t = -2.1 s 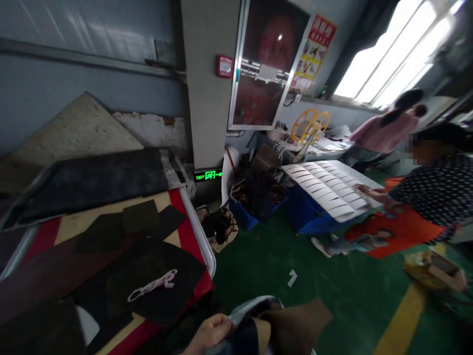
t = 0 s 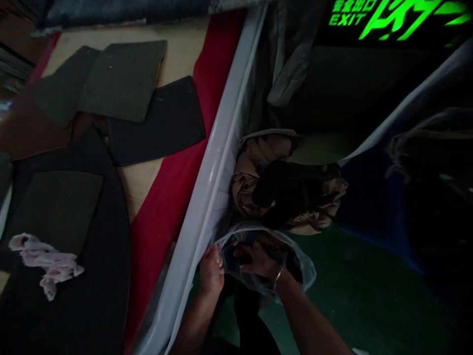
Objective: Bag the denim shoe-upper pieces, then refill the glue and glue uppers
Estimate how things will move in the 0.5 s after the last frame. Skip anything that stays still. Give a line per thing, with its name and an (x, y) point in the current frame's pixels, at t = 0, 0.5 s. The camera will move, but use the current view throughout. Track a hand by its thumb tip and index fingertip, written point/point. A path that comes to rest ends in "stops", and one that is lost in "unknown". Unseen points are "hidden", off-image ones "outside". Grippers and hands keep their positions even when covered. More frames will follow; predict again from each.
open plastic bag of denim and brown pieces: (265, 260) (258, 250)
left hand: (218, 242)/(221, 247) (225, 232)/(228, 237)

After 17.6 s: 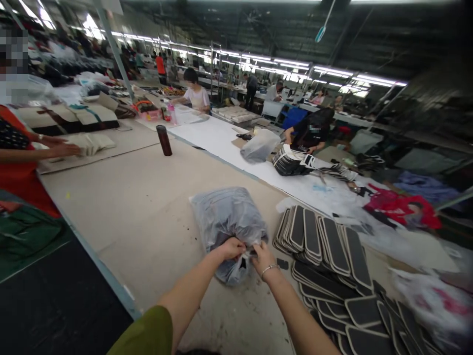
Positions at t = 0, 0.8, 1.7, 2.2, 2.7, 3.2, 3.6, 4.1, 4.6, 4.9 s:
full translucent bag of denim shoe uppers: (231, 229) (234, 227) (233, 228) (235, 230) (235, 237) (230, 234) (227, 234) (223, 247) stops
blue denim shoe upper with brown lining: hidden hidden hidden hidden hidden hidden hidden (226, 290) outside outside
left hand: (250, 250)/(246, 255) (246, 277)/(254, 262) (248, 275)/(252, 275) (248, 274)/(245, 278) (210, 274)/(203, 282) (222, 287)/(221, 267) (222, 269)/(221, 259) (222, 315)/(222, 321) outside outside
right hand: (253, 257)/(252, 246) (254, 278)/(259, 291) (250, 273)/(255, 277) (262, 288)/(251, 275) (266, 293)/(261, 289) (246, 286)/(245, 262) (249, 266)/(247, 247) (236, 291)/(227, 288) unknown

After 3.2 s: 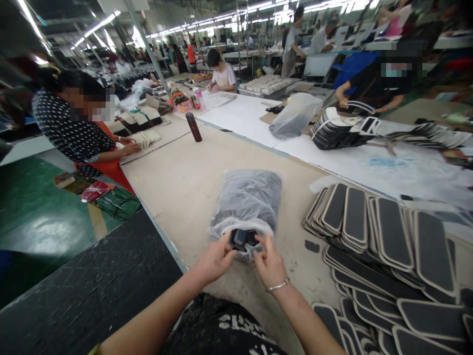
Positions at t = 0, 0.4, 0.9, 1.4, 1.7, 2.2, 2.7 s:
full translucent bag of denim shoe uppers: (248, 209) (246, 209) (241, 221) stops
blue denim shoe upper with brown lining: hidden hidden (235, 253) (242, 329) (248, 329) outside outside
left hand: (233, 251)/(234, 235) (237, 237)/(237, 229) (229, 271)/(231, 277) (226, 325)/(245, 308) (259, 333)/(244, 340) outside outside
right hand: (256, 255)/(258, 234) (262, 238)/(261, 221) (244, 256)/(236, 252) unknown

